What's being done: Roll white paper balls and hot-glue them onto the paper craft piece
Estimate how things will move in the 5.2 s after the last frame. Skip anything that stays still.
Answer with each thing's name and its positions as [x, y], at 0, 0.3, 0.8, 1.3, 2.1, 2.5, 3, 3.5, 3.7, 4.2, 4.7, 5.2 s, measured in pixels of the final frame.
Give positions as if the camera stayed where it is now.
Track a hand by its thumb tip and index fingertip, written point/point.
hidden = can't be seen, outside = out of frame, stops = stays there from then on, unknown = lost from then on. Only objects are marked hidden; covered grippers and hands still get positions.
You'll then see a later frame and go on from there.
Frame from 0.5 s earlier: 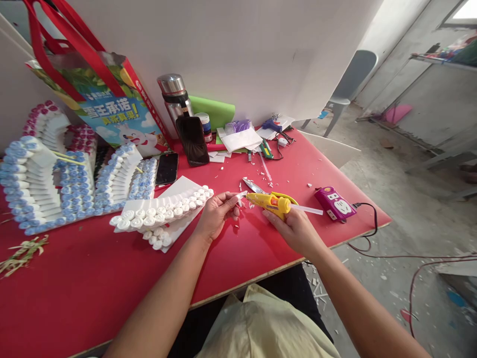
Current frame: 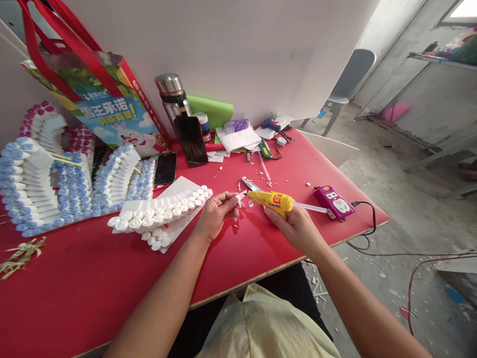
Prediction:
yellow hot glue gun: [274, 201] [275, 200] [279, 202] [277, 201] [295, 166] [293, 169] stops
small white rolled paper ball: [239, 198] [240, 197] [241, 197] [241, 198] [238, 195] [233, 192] [228, 191] [236, 198] stops
left hand: [239, 199]/[239, 199] [240, 199]/[240, 199] [241, 199]/[240, 200] [240, 200]/[241, 199] [236, 197]/[238, 195] [230, 194]/[233, 192] [228, 193]/[226, 193] [239, 204]/[234, 201] [238, 203]/[233, 199] [236, 198]/[233, 196] [237, 199]/[232, 198] [239, 200]/[231, 200]
right hand: [268, 210]/[284, 222] [268, 209]/[287, 221] [272, 211]/[291, 223] [272, 210]/[290, 223] [288, 171]/[299, 183] [287, 174]/[293, 180] [297, 196]/[309, 179] [246, 199]/[237, 194] [245, 198]/[238, 196] [245, 197]/[236, 195] [246, 198]/[235, 196] [247, 202]/[234, 198]

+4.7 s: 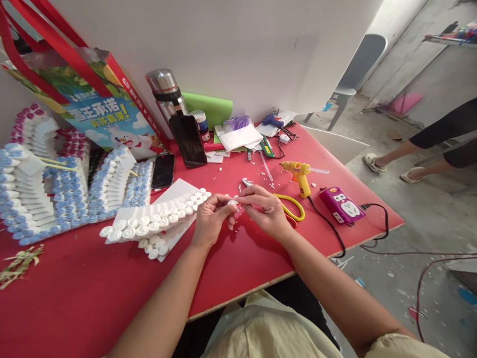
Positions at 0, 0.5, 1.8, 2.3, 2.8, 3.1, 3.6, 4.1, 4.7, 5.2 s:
left hand: [236, 205]/[231, 204] [238, 206]/[230, 205] [220, 197]/[224, 208] [226, 197]/[227, 207] [228, 201]/[228, 209] [230, 199]/[231, 206] [232, 201]/[233, 202] [230, 201]/[229, 200] [231, 202]/[229, 201] [225, 197]/[227, 198]
right hand: [246, 204]/[234, 203] [247, 208]/[232, 205] [245, 200]/[234, 189] [237, 207]/[228, 201] [238, 210]/[229, 204] [238, 211]/[230, 205] [238, 210]/[228, 204] [240, 204]/[232, 196] [239, 212]/[230, 203] [241, 203]/[236, 186]

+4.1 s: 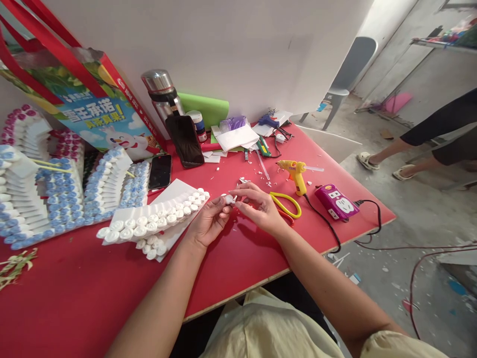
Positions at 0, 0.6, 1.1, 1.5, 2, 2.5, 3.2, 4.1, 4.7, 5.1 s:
red and yellow handled scissors: [279, 202] [279, 202] [279, 202] [279, 202] [279, 202] [279, 202] [279, 202] [279, 202] [279, 202] [268, 201]
left hand: [227, 200]/[227, 199] [228, 201]/[226, 200] [223, 196]/[225, 197] [221, 192]/[222, 195] [224, 193]/[223, 196] [225, 194]/[223, 197] [222, 192]/[223, 201] [223, 193]/[225, 201] [226, 196]/[228, 198] [229, 201]/[230, 195]
right hand: [238, 203]/[230, 195] [236, 210]/[228, 201] [239, 202]/[234, 185] [237, 206]/[233, 186] [237, 212]/[231, 187] [238, 212]/[231, 189] [240, 208]/[235, 182] [238, 213]/[229, 187] [265, 201]/[260, 189] [278, 212]/[273, 199]

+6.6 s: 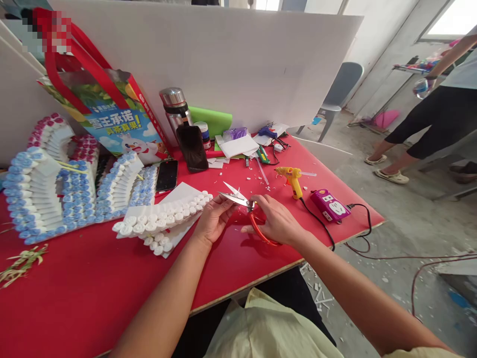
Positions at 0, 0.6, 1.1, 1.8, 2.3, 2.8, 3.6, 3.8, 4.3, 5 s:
red and yellow handled scissors: [253, 209] [255, 209] [272, 196] [266, 197] [267, 201] [259, 194] [259, 194] [259, 194] [262, 199] [262, 209]
small white rolled paper ball: [230, 198] [232, 198] [235, 197] [237, 200] [238, 199] [242, 203] [244, 205] [244, 206] [243, 204] [237, 200]
left hand: [233, 200]/[232, 195] [233, 200]/[231, 197] [235, 204]/[234, 193] [238, 204]/[237, 195] [239, 204]/[237, 193] [241, 205]/[240, 198] [242, 208]/[243, 202] [242, 208]/[243, 201] [242, 208]/[241, 200] [236, 205]/[236, 198]
right hand: [243, 228]/[251, 206] [245, 220]/[251, 207] [260, 201]/[264, 191] [258, 203]/[265, 194] [264, 209]/[269, 195] [251, 206]/[248, 199] [250, 205]/[248, 208] [249, 206]/[247, 208] [261, 206]/[263, 196] [283, 197]/[286, 196]

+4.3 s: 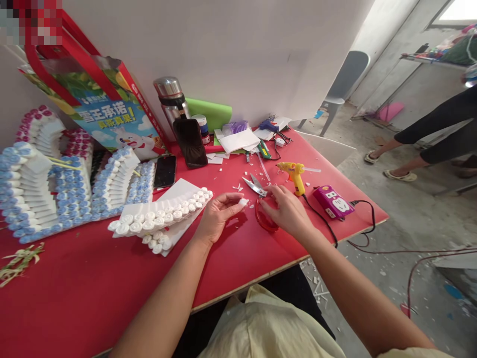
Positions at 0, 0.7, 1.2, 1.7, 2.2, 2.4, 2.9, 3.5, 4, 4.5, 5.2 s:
yellow hot glue gun: [294, 172] [294, 172] [295, 170] [280, 189] [268, 195] [267, 195] [269, 196] [272, 194] [290, 174] stops
small white rolled paper ball: [244, 202] [238, 198] [237, 196] [232, 192] [234, 195] [234, 195] [234, 194] [234, 194] [234, 195] [236, 195] [241, 202]
left hand: [243, 206]/[242, 197] [236, 202]/[236, 195] [236, 200]/[234, 193] [233, 197]/[231, 190] [236, 198]/[233, 191] [236, 199]/[233, 191] [235, 198]/[232, 190] [234, 197]/[232, 191] [234, 198]/[234, 191] [235, 199]/[235, 194] [242, 204]/[240, 200]
right hand: [262, 203]/[264, 193] [285, 194]/[287, 193] [288, 178]/[292, 182] [272, 199]/[275, 209] [262, 206]/[270, 219] [262, 207]/[271, 220] [263, 207]/[273, 220] [265, 204]/[272, 215] [283, 177]/[290, 186] [289, 198]/[289, 188] [250, 207]/[245, 202]

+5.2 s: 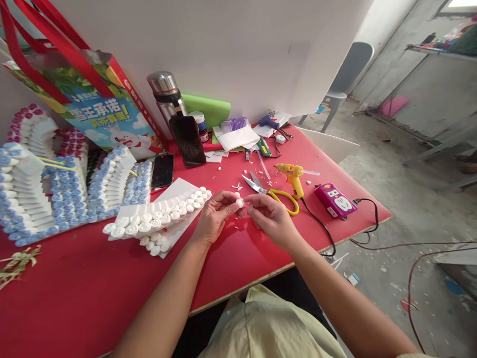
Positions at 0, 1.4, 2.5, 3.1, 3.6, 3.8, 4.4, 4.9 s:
left hand: [241, 205]/[239, 200] [243, 206]/[241, 203] [234, 199]/[234, 195] [237, 200]/[236, 197] [238, 198]/[234, 195] [239, 199]/[236, 196] [240, 199]/[237, 197] [235, 196]/[231, 194]
right hand: [249, 208]/[244, 203] [258, 212]/[248, 208] [242, 216]/[237, 197] [247, 218]/[239, 202] [246, 213]/[241, 199] [246, 212]/[242, 199] [255, 203]/[254, 198] [251, 183]/[250, 187]

